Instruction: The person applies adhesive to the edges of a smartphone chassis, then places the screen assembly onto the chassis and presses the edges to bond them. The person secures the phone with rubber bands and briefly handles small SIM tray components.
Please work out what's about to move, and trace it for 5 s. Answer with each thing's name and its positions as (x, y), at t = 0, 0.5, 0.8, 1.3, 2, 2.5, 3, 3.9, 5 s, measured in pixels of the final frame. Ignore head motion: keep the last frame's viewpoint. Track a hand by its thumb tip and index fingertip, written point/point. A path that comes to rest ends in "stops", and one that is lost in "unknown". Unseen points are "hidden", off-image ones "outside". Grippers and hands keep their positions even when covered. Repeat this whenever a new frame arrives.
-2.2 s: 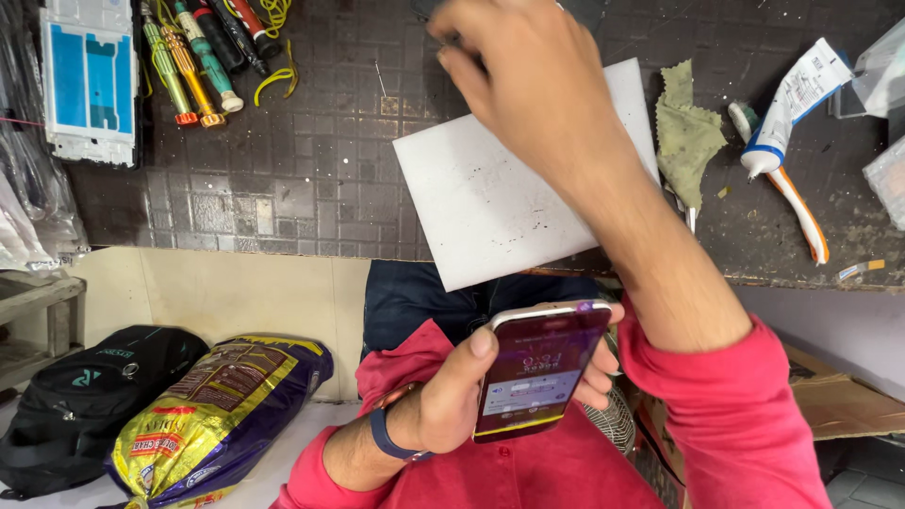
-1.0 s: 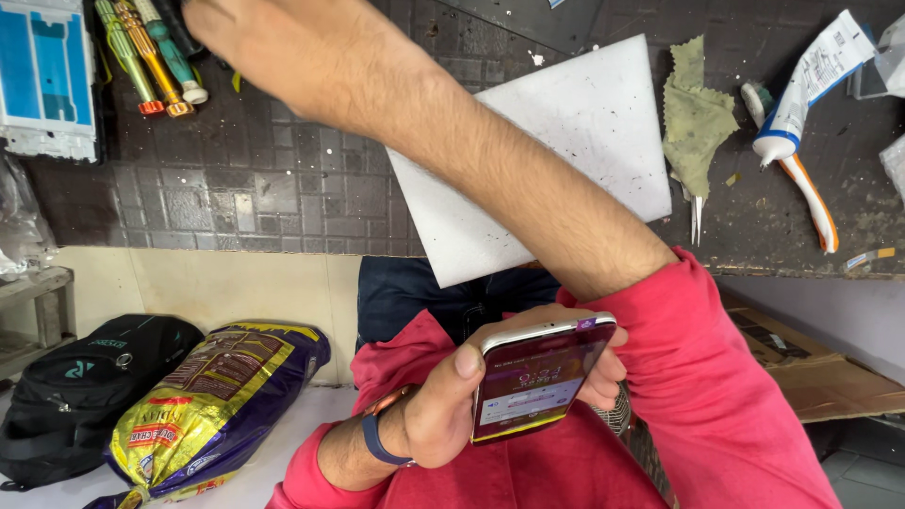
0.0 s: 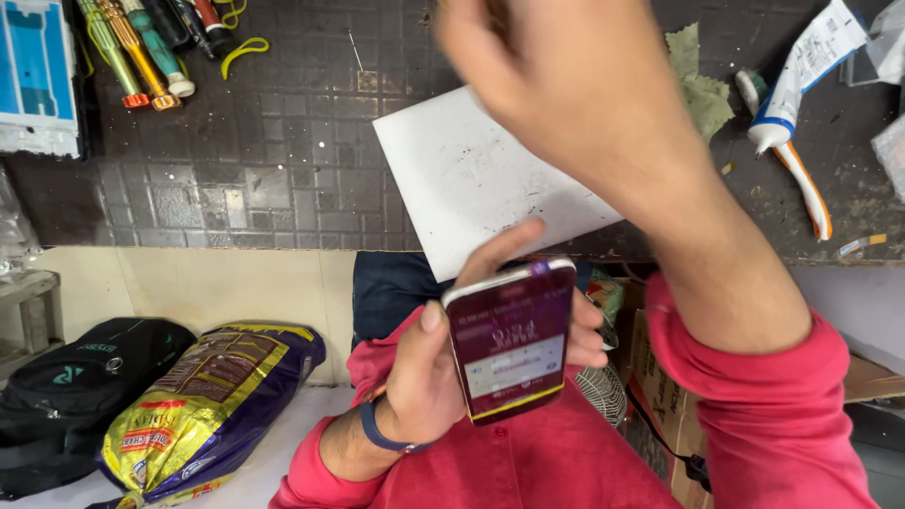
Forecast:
smartphone with purple screen: (511, 341) (562, 377) (582, 387) (602, 400) (613, 470) (550, 384) (551, 380) (577, 366) (565, 403)
yellow rubber band: hidden (626, 297) (642, 314) (655, 338) (677, 387) (704, 342) (608, 357) (560, 375) (562, 411)
left hand: (428, 303)/(538, 231) (489, 321)/(608, 265) (513, 346)/(617, 320) (536, 419)/(638, 349) (538, 448)/(643, 415) (527, 329)/(560, 359) (521, 330)/(602, 334) (575, 400)/(604, 326) (546, 431)/(621, 373)
right hand: (502, 40)/(519, 50) (624, 295)/(622, 292) (637, 313)/(637, 312) (680, 339)/(662, 338) (700, 352)/(686, 361) (829, 406)/(822, 365) (720, 368)/(689, 357) (569, 397)/(576, 382) (706, 317)/(663, 341)

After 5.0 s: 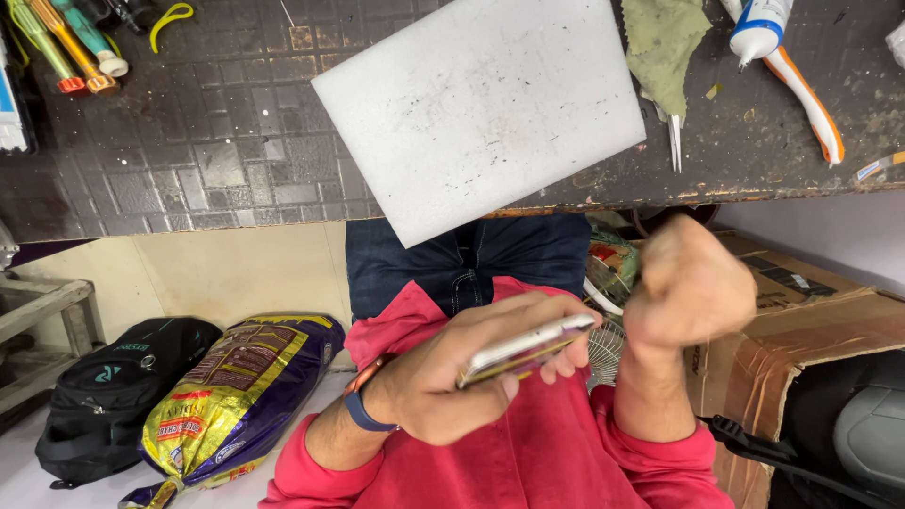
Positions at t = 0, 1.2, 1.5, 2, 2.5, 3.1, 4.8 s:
smartphone with purple screen: (523, 353) (503, 330) (507, 328) (505, 331) (506, 332) (458, 329) (359, 300)
yellow rubber band: (520, 362) (514, 292) (517, 291) (520, 293) (521, 293) (464, 277) (348, 268)
left hand: (508, 385)/(580, 315) (501, 315)/(535, 251) (471, 289)/(539, 246) (466, 270)/(553, 272) (464, 275)/(552, 292) (395, 277)/(503, 250) (254, 284)/(432, 221)
right hand: (676, 245)/(642, 281) (572, 293)/(569, 236) (574, 292)/(581, 246) (562, 293)/(591, 262) (563, 293)/(599, 270) (541, 228)/(550, 164) unknown

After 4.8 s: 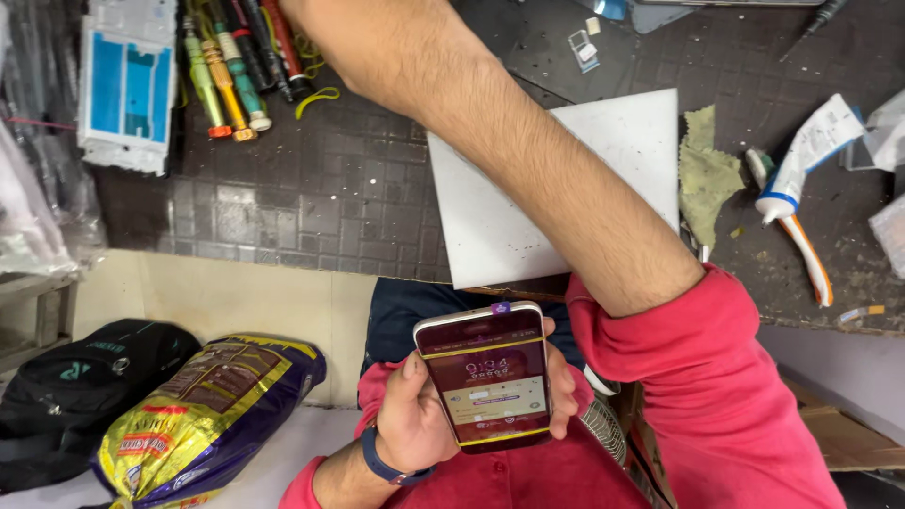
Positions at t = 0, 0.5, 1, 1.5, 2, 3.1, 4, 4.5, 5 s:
smartphone with purple screen: (488, 378) (492, 375) (478, 356) (553, 372) (545, 398) (643, 441) (618, 397) (552, 350) (531, 337)
yellow rubber band: (482, 348) (485, 343) (465, 320) (553, 338) (543, 356) (664, 422) (650, 383) (561, 309) (536, 289)
yellow rubber band: hidden hidden hidden (627, 329) (625, 369) (638, 405) (576, 427) (551, 366) (533, 350)
left hand: (410, 349)/(548, 320) (415, 351)/(546, 316) (392, 325)/(509, 268) (467, 328)/(601, 318) (469, 313)/(618, 385) (596, 461)/(622, 441) (571, 375)/(589, 416) (511, 345)/(581, 351) (484, 328)/(568, 328)

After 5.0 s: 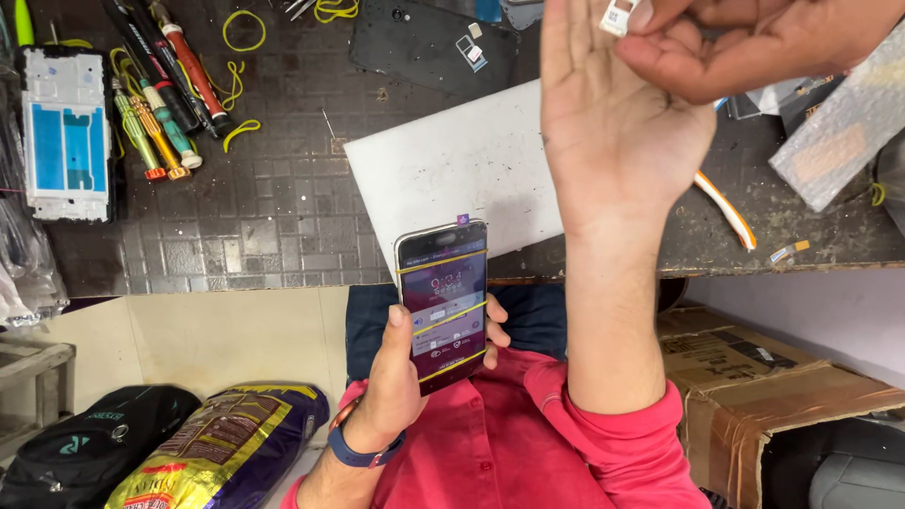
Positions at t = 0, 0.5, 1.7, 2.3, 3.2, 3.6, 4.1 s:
smartphone with purple screen: (444, 307) (445, 300) (445, 301) (438, 297) (443, 299) (457, 291) (462, 293)
yellow rubber band: (441, 260) (442, 254) (443, 256) (436, 254) (442, 251) (458, 247) (466, 250)
white SIM tray: (619, 16) (619, 16) (549, 145) (518, 156) (512, 161) stops
left hand: (389, 302)/(486, 295) (389, 295)/(483, 288) (390, 299)/(481, 282) (386, 299)/(475, 282) (387, 295)/(477, 283) (407, 298)/(453, 265) (412, 296)/(448, 267)
right hand: (684, 35)/outside (703, 58)/(660, 35) (534, 158)/(540, 116) (506, 182)/(509, 141) (514, 195)/(532, 147) (464, 322)/(458, 308) (474, 334)/(475, 321)

